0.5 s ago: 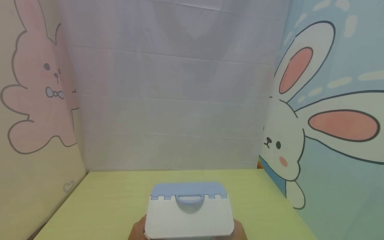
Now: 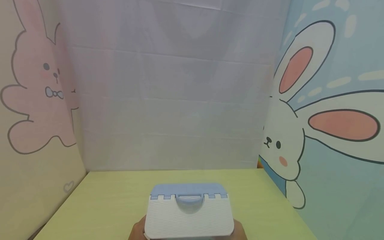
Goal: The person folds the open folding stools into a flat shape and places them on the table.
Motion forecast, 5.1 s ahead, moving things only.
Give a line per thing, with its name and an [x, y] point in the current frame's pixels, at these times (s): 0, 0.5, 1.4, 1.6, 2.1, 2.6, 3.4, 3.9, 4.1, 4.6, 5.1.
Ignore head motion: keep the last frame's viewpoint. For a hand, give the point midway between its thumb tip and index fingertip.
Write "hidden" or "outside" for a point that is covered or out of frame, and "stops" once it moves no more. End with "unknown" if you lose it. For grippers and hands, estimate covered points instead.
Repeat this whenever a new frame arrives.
right hand: [209, 227] [207, 225] [207, 222] [208, 222] [208, 222] [209, 221] [209, 221] stops

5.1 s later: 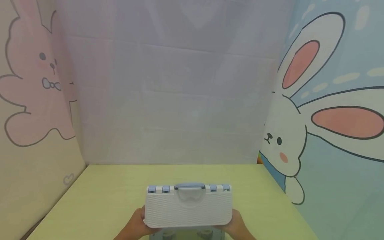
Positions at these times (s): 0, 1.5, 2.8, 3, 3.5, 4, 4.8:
left hand: [162, 216] [159, 208] [156, 209] stops
right hand: [210, 213] [214, 209] [215, 205] stops

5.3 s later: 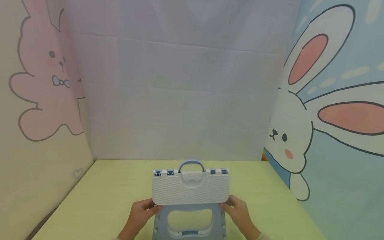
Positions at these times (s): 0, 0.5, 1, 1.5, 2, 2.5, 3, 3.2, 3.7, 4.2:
blue and white folding stool: [191, 201] [191, 201] [192, 202] [192, 204] [192, 205] [191, 207] [192, 208] [192, 209] [191, 211] [191, 213]
left hand: [160, 203] [160, 203] [161, 204] [162, 208] [163, 210] [162, 213] [163, 214] [163, 215] [163, 217] [164, 219]
right hand: [219, 202] [220, 201] [220, 203] [220, 206] [220, 209] [218, 211] [219, 212] [218, 212] [219, 214] [218, 218]

